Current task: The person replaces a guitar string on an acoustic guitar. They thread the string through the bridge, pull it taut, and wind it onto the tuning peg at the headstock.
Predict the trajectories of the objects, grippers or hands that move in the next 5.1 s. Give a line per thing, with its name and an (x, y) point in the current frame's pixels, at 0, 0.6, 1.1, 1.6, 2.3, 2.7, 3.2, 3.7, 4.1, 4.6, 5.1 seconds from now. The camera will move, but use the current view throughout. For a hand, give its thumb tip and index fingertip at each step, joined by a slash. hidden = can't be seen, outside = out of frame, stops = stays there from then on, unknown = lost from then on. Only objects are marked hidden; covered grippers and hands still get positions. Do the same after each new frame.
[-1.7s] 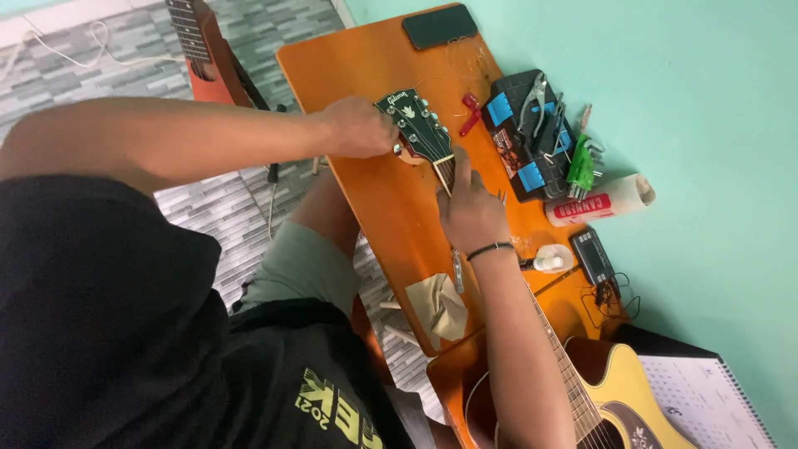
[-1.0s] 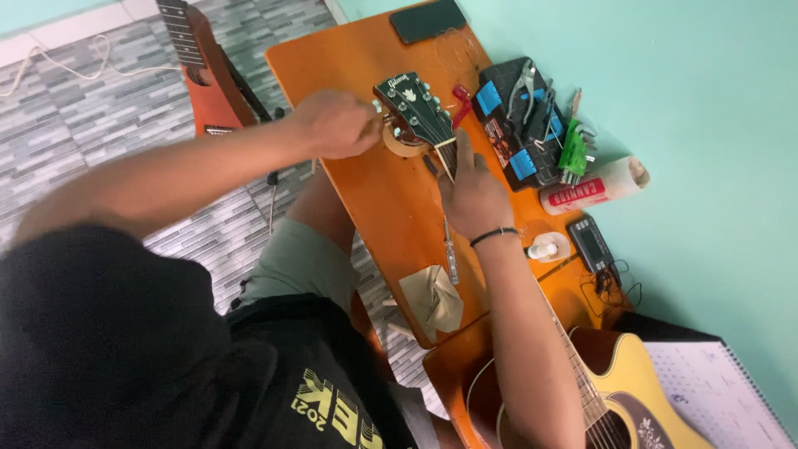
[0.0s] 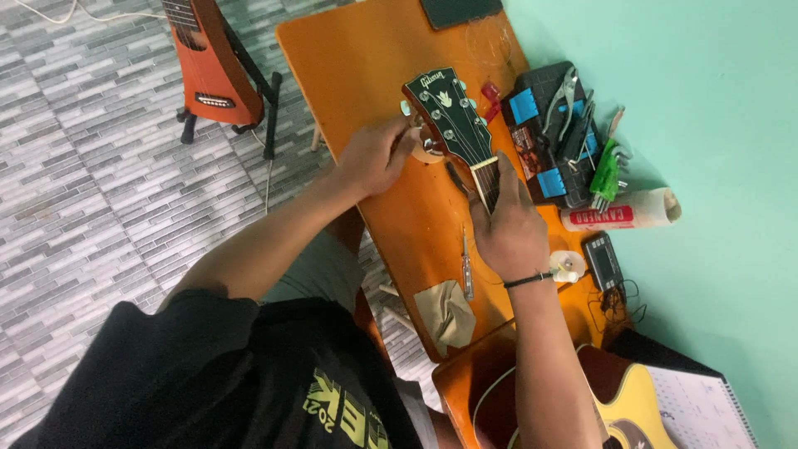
acoustic guitar with black headstock: (582, 364) (580, 364) (570, 359) stops
roll of tan tape: (428, 141) (407, 102) stops
left hand: (412, 134)/(408, 146) (419, 134)/(401, 88) (407, 156)/(394, 141) (413, 149)/(406, 139) (409, 139)/(416, 161) (407, 152)/(404, 141) (406, 137)/(407, 160) (394, 150)/(393, 145) (410, 143)/(405, 165) (407, 150)/(402, 141) (406, 137)/(406, 163)

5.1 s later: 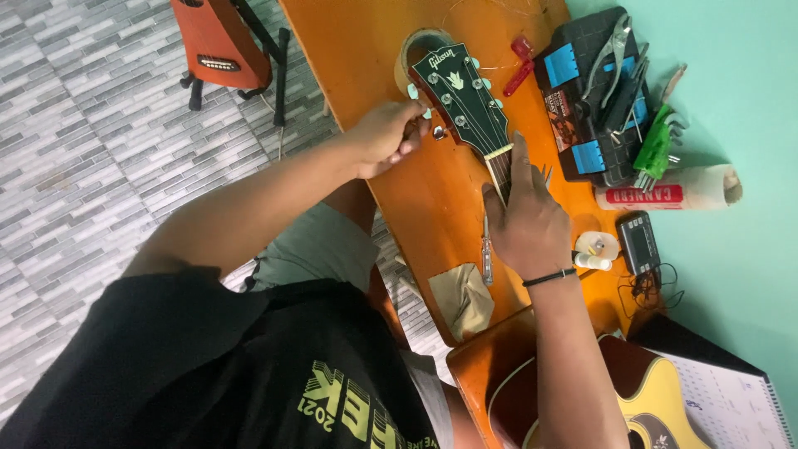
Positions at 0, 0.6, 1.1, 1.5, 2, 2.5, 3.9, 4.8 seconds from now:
left hand: (421, 108)/(421, 137) (406, 117)/(396, 124) (425, 107)/(416, 136) (419, 125)/(402, 122) (428, 106)/(411, 134) (416, 120)/(396, 128) (412, 118)/(393, 126) (430, 108)/(418, 139)

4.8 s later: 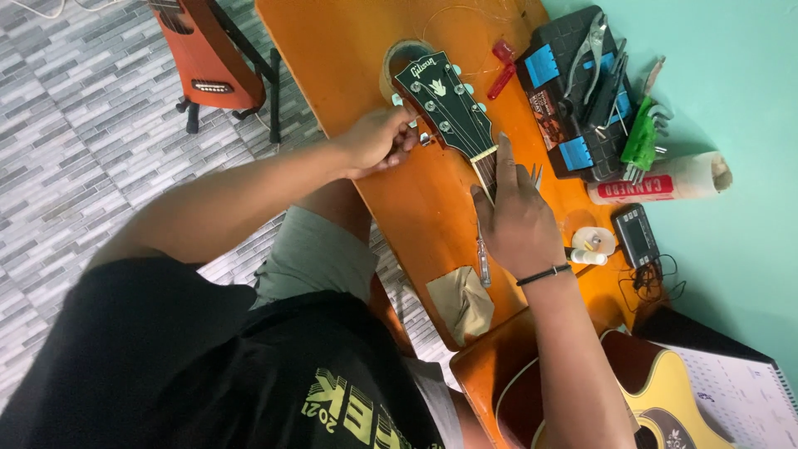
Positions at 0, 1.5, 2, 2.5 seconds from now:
acoustic guitar with black headstock: (602, 345) (574, 360) stops
left hand: (415, 116)/(406, 146) outside unknown
right hand: (478, 191)/(505, 139) (628, 438)/(606, 408) unknown

